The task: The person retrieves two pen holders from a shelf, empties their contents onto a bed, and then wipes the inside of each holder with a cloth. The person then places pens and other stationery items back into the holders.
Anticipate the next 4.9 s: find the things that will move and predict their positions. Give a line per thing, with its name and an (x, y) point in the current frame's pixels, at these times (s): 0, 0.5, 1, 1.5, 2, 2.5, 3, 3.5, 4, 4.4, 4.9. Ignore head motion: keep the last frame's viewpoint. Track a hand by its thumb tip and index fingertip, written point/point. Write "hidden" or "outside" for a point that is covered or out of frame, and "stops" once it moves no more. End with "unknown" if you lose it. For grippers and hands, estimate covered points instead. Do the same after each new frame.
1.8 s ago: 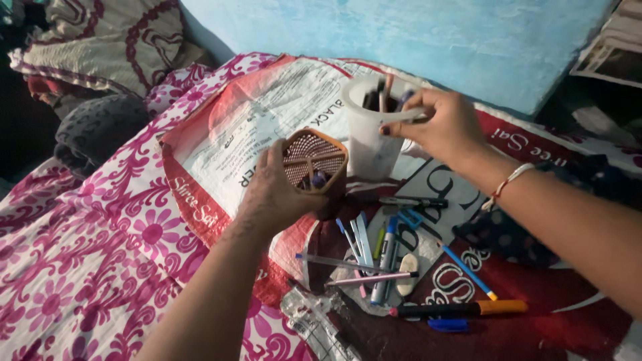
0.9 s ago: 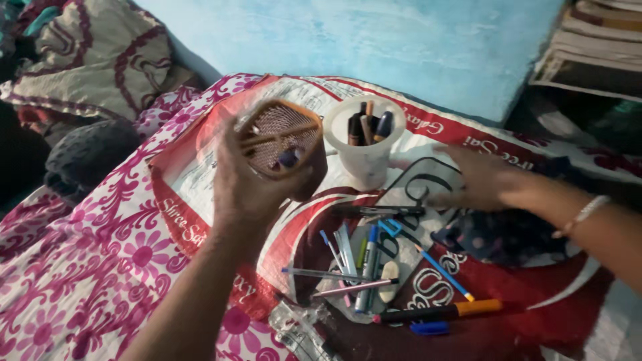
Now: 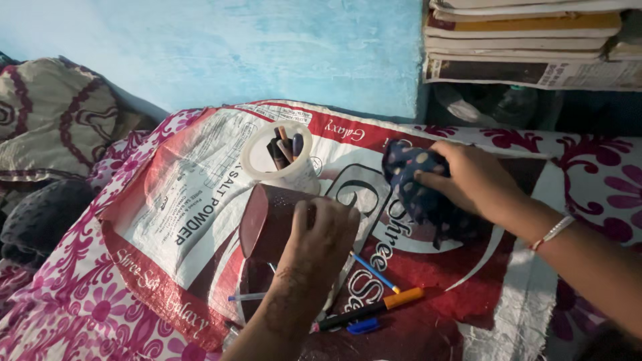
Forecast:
maroon mesh pen holder: (281, 223) (238, 209) (129, 191) (253, 177) (346, 213) (357, 204) (371, 196) (371, 200) (365, 210) (372, 206) (376, 219)
orange divider rim: hidden hidden hidden hidden (362, 212) (364, 199) (377, 193) (380, 198) (372, 208) (374, 206) (379, 221)
navy polka-dot cloth: (429, 189) (416, 203) (444, 179) (447, 198) (433, 204) (493, 161) (442, 249) stops
left hand: (332, 255)/(345, 207) (268, 243)/(328, 186) (218, 206)/(255, 126) (283, 211)/(327, 171) (370, 245)/(343, 163) (364, 255)/(326, 163) (381, 240)/(360, 171) (375, 240)/(352, 170) (381, 244)/(338, 184) (384, 238)/(341, 178) (390, 246)/(349, 192)
right hand: (418, 178)/(434, 153) (428, 203)/(408, 189) (461, 131)/(447, 123) (455, 131)/(437, 130) (440, 139)/(422, 141) (509, 79)/(491, 76) (388, 222)/(385, 217) (381, 203)/(386, 195) (381, 195)/(379, 188) (384, 156)/(380, 151) (384, 178)/(364, 179)

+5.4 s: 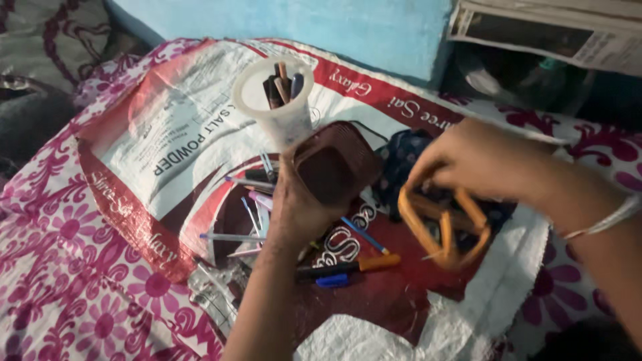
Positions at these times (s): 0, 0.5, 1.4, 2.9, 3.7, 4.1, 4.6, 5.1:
maroon mesh pen holder: (336, 163) (339, 142) (431, 109) (419, 118) (330, 100) (357, 185) (341, 152) (391, 129)
orange divider rim: (444, 221) (407, 246) stops
navy polka-dot cloth: (416, 165) (450, 165) (485, 180) (412, 201) (418, 133) (441, 133) (412, 139) (442, 157)
left hand: (354, 189)/(309, 133) (357, 182)/(300, 128) (421, 154)/(370, 10) (412, 62)/(349, 62) (323, 94)/(280, 77) (290, 112)/(322, 112) (325, 142)/(328, 137) (376, 84)/(363, 72)
right hand: (439, 186)/(415, 181) (447, 118)/(442, 110) (384, 143)/(383, 121) (376, 158)/(363, 150) (393, 122)/(385, 108) (410, 96)/(411, 89) (393, 135)/(395, 96) (376, 148)/(367, 107)

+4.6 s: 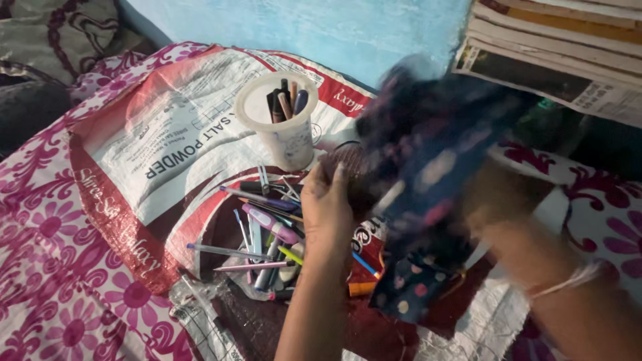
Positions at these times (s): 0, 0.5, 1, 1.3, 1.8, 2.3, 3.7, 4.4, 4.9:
maroon mesh pen holder: (351, 175) (409, 162) (389, 160) (379, 170) (366, 165) (395, 177) (406, 179) (368, 176) (372, 179)
orange divider rim: (419, 286) (419, 286) (419, 286) (421, 257) (410, 265) (416, 163) (406, 162) (361, 157) (365, 155)
navy polka-dot cloth: (431, 175) (470, 199) (491, 201) (503, 170) stops
left hand: (337, 164)/(340, 159) (399, 117)/(386, 101) (407, 178)/(414, 154) (390, 214)/(344, 137) (384, 198)/(315, 132) (412, 214)/(353, 139) (431, 214)/(389, 145) (326, 156)/(333, 139) (323, 150)/(342, 146)
right hand: (406, 165)/(412, 127) (388, 176)/(383, 134) (416, 174)/(424, 131) (463, 278)/(413, 218) (455, 300)/(402, 236) (431, 211)/(408, 117) (438, 214)/(408, 130) (387, 164)/(370, 131) (394, 149)/(376, 124)

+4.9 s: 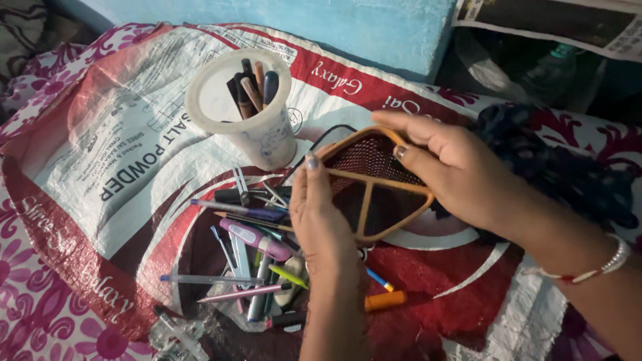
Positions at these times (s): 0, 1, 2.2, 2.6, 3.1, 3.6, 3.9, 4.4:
maroon mesh pen holder: (373, 189) (378, 193) (391, 187) (391, 189) (403, 213) (392, 207) (389, 205) (402, 208)
orange divider rim: (371, 183) (381, 189) (388, 182) (393, 184) (384, 162) (384, 155) (394, 177) (404, 179)
left hand: (310, 161)/(331, 151) (310, 184)/(322, 160) (333, 168)/(341, 145) (369, 164)/(345, 136) (423, 198)/(333, 138) (417, 225)/(306, 147) (418, 240)/(312, 152) (423, 251)/(336, 132)
right hand: (398, 151)/(371, 121) (395, 152)/(394, 137) (402, 140)/(380, 140) (409, 157)/(382, 133) (442, 102)/(376, 113) (458, 139)/(433, 144) (473, 196)/(459, 172) (481, 194)/(486, 171)

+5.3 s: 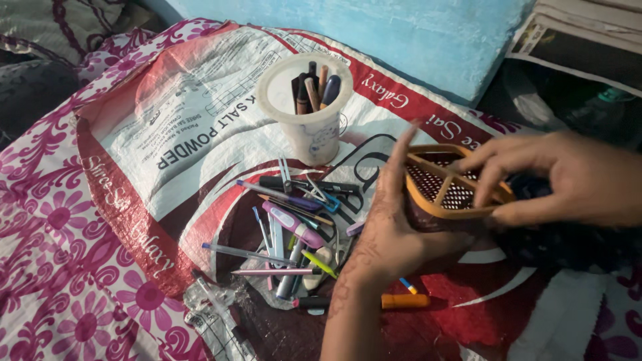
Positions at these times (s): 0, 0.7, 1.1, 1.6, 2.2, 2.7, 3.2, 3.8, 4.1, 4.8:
maroon mesh pen holder: (449, 203) (418, 207) (409, 204) (384, 211) (455, 179) (476, 210) (479, 205) (467, 208) (438, 190) (430, 204)
orange divider rim: (453, 178) (414, 163) (393, 170) (379, 204) (467, 141) (494, 198) (483, 194) (472, 193) (445, 179) (433, 191)
left hand: (475, 244)/(409, 129) (435, 211)/(378, 145) (358, 190)/(354, 148) (364, 223)/(352, 180) (447, 197)/(412, 147) (426, 183)/(431, 150) (528, 258)/(448, 151) (516, 237)/(428, 145) (487, 227)/(394, 153) (461, 244)/(380, 169)
right hand: (496, 224)/(485, 203) (440, 200)/(428, 155) (423, 186)/(407, 136) (416, 222)/(385, 143) (506, 114)/(485, 88) (442, 168)/(431, 156) (440, 159)/(434, 149) (448, 183)/(428, 146) (475, 157)/(444, 129) (455, 179)/(435, 150)

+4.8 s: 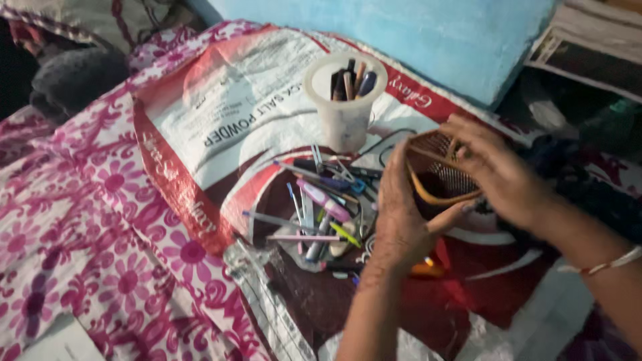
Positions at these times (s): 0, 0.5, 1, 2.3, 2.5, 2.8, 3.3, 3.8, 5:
navy polka-dot cloth: (572, 191) (540, 207) (558, 144) (551, 179) (551, 181) (554, 155) (542, 158) (520, 174) (532, 135)
pink-purple correction pen: (323, 200) (301, 182) (401, 156) (430, 180) (434, 184) (434, 184) (434, 184) (434, 184) hidden
left hand: (468, 211)/(402, 144) (332, 214)/(334, 201) (348, 154)/(359, 141) (473, 154)/(476, 133) (435, 133)/(433, 123) (314, 153)/(314, 144) (392, 161)/(384, 151) (316, 198)/(309, 181) (462, 134)/(452, 99)
right hand: (466, 160)/(450, 136) (519, 177)/(517, 158) (549, 112)/(540, 69) (580, 75)/(532, 95) (579, 78)/(532, 98) (605, 52)/(574, 62) (552, 90)/(557, 62) (501, 144)/(516, 116) (495, 120)/(485, 101)

